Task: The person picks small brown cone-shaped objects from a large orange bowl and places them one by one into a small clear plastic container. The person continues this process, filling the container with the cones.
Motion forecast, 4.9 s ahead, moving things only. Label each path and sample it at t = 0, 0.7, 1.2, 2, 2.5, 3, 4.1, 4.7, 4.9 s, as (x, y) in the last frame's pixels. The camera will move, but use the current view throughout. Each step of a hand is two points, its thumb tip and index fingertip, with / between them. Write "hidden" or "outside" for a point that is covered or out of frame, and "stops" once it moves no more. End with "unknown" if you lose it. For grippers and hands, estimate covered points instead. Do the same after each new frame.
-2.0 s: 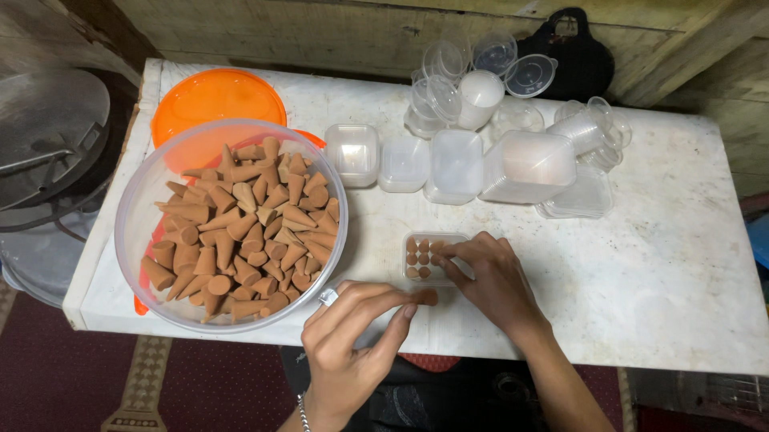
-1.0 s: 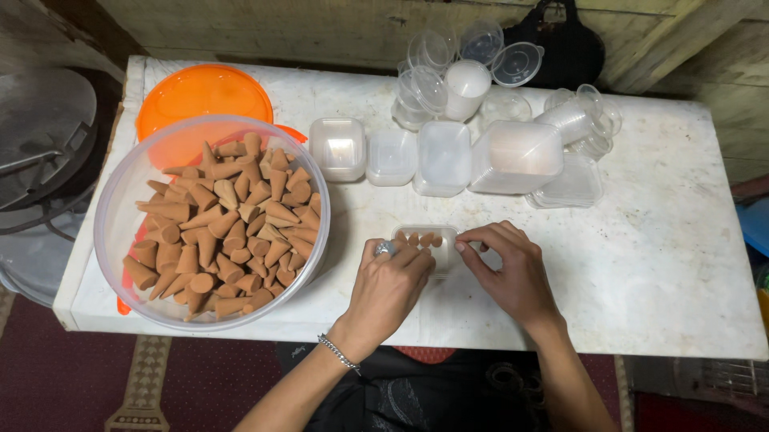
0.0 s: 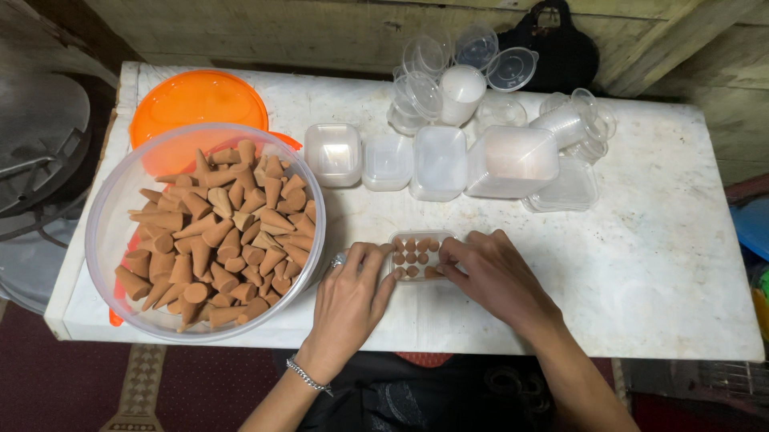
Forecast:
small clear plastic container: (423, 256) (423, 256) (423, 256) (423, 256) (423, 256) (423, 256) (427, 270) stops
brown cone: (433, 272) (433, 272) (433, 272) (433, 272) (433, 272) (431, 277) (421, 284) stops
left hand: (396, 276)/(395, 248) (403, 286)/(392, 244) (400, 288)/(389, 243) (401, 285)/(394, 243) (404, 286)/(395, 243) (402, 286)/(395, 244) (405, 303)/(403, 241) (404, 301)/(400, 236) (410, 314)/(383, 228)
right hand: (444, 269)/(443, 266) (439, 271)/(443, 265) (442, 281)/(437, 277) (451, 263)/(437, 252) (438, 267)/(429, 262) (434, 278)/(441, 271) (441, 304)/(449, 243) (437, 305)/(448, 239) (438, 323)/(460, 225)

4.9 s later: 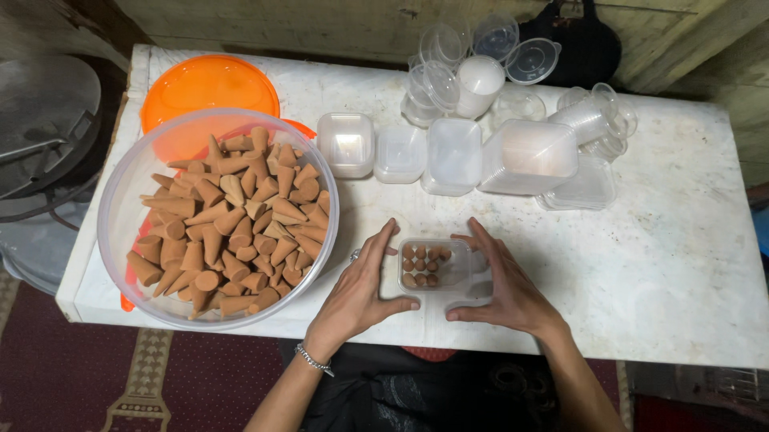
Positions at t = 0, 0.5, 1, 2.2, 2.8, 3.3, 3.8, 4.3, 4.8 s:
brown cone: hidden hidden hidden (139, 209) (156, 205) (252, 265) (395, 306) (421, 286) (432, 277)
pale tan cone: hidden hidden hidden hidden (223, 189) (373, 234) (444, 258) (439, 263) hidden
left hand: (420, 309)/(395, 221) (372, 374)/(370, 335) (222, 312)/(190, 299) (147, 209)/(130, 207) (156, 212)/(110, 189) (229, 283)/(228, 283) (394, 317)/(382, 299) (426, 296)/(417, 277) (443, 286)/(445, 265)
right hand: (447, 318)/(473, 220) (451, 256)/(446, 211) (305, 215)/(298, 181) (228, 207)/(243, 204) (242, 187)/(233, 182) (387, 226)/(396, 221) (457, 263)/(455, 257) (451, 270)/(452, 271) (467, 261)/(464, 255)

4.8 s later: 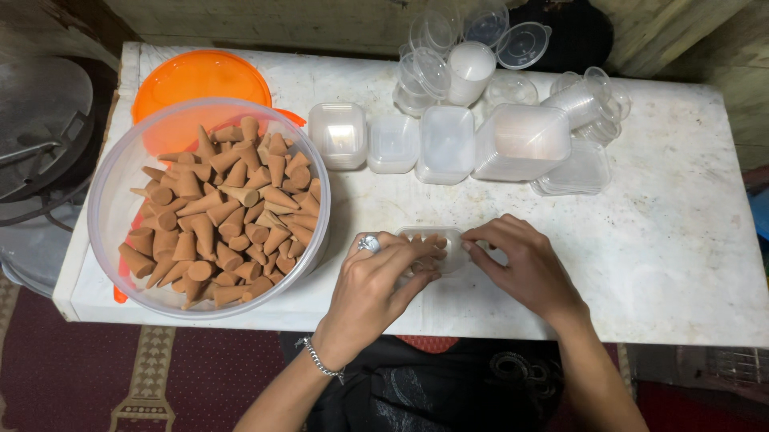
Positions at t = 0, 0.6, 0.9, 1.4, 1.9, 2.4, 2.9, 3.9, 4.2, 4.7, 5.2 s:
brown cone: (427, 263) hidden hidden hidden (442, 269) stops
left hand: (438, 272)/(439, 250) (449, 269)/(449, 271) (444, 265)/(442, 271) (451, 268)/(446, 260) (423, 291)/(414, 224) (429, 299)/(406, 217) (348, 366)/(343, 326) (158, 193)/(131, 164) (140, 172)/(133, 144) (181, 146)/(189, 143) (195, 149)/(189, 144)
right hand: (463, 248)/(459, 242) (484, 237)/(478, 230) (482, 238)/(477, 232) (479, 238)/(473, 232) (446, 291)/(448, 222) (440, 300)/(463, 206) (426, 234)/(427, 188) (236, 154)/(224, 127) (223, 149)/(214, 137) (223, 168)/(218, 158) (223, 177)/(213, 157)

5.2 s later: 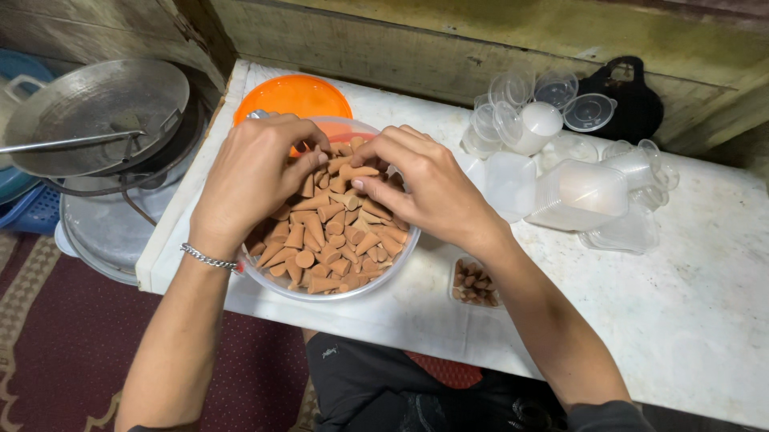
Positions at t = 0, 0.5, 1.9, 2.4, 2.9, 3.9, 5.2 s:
brown cone: hidden (353, 183) (491, 274) (484, 273) (474, 266) (452, 250) hidden
brown cone: (359, 173) (415, 188) (531, 276) (518, 276) (531, 276) (479, 275) hidden
left hand: (323, 156)/(319, 152) (365, 183)/(351, 161) (491, 276)/(497, 266) (483, 273)/(487, 266) (471, 264)/(472, 252) (445, 255)/(436, 250) (487, 309)/(476, 263)
right hand: (354, 182)/(351, 165) (435, 194)/(431, 176) (530, 271)/(520, 258) (520, 275)/(515, 267) (517, 273)/(515, 256) (470, 277)/(474, 276) (496, 277)/(494, 268)

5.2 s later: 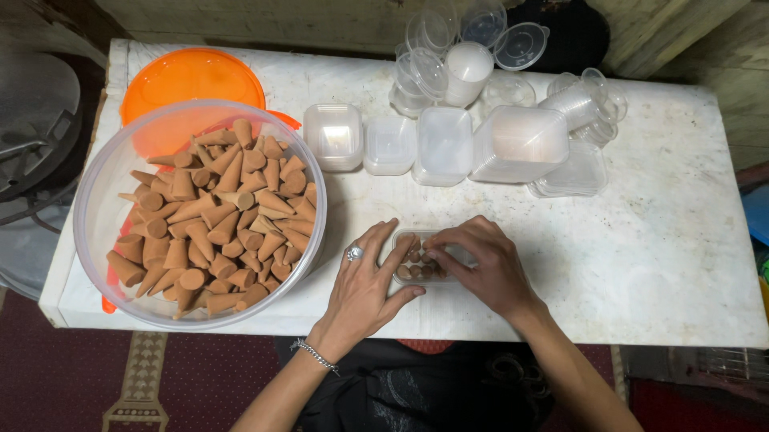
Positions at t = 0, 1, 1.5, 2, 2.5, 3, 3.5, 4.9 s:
left hand: (427, 287)/(412, 238) (414, 284)/(410, 247) (413, 284)/(408, 248) (416, 283)/(410, 247) (417, 283)/(411, 246) (414, 285)/(410, 247) (415, 285)/(410, 237) (131, 259)/(102, 239)
right hand: (434, 251)/(430, 242) (463, 257)/(452, 254) (434, 265)/(422, 253) (428, 257)/(426, 252) (423, 255)/(423, 252) (421, 253)/(420, 252) (428, 256)/(424, 247) (249, 190)/(241, 169)

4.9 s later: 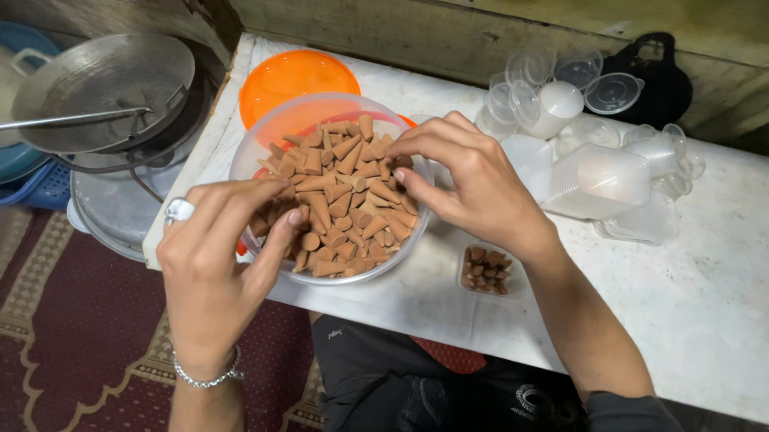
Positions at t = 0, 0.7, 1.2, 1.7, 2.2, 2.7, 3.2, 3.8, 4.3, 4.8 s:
brown cone: hidden hidden hidden (327, 158) (454, 271) (508, 273) (483, 268) hidden hidden (473, 276)
brown cone: hidden hidden (348, 167) (398, 149) (515, 220) (529, 257) (502, 275) hidden hidden (492, 274)
left hand: (298, 210)/(282, 188) (312, 176)/(326, 169) (326, 184)/(317, 180) (333, 169)/(331, 113) (472, 283)/(459, 250) (517, 278)/(510, 271) (482, 277)/(486, 271) (479, 278)/(478, 277) (481, 282)/(482, 276) (478, 309)/(480, 240)
right hand: (395, 172)/(388, 154) (358, 167)/(338, 156) (357, 171)/(356, 163) (400, 163)/(392, 139) (509, 233)/(511, 212) (525, 267)/(532, 253) (503, 279)/(500, 268) (495, 279)/(491, 275) (495, 282)/(489, 276) (501, 313)/(528, 254)

